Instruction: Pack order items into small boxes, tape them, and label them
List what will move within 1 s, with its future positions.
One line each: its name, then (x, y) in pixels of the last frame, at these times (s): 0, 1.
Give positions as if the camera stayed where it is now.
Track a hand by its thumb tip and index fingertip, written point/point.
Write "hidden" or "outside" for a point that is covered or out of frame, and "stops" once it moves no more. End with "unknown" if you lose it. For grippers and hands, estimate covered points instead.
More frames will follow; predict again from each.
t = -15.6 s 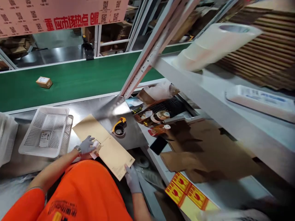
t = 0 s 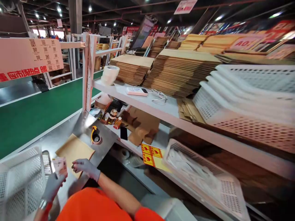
white printed shipping label: (60, 167) (108, 155)
left hand: (76, 169)/(71, 177) (116, 163)/(113, 165)
right hand: (73, 162)/(73, 164) (122, 162)/(118, 166)

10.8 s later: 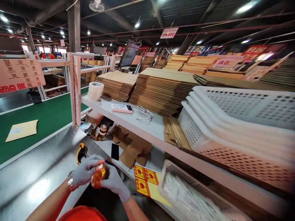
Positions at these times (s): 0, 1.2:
amber drink bottle with red label and white cap: (98, 175) (89, 182)
left hand: (101, 167)/(107, 167) (92, 174)/(93, 168)
right hand: (95, 183)/(94, 168) (87, 189)/(86, 175)

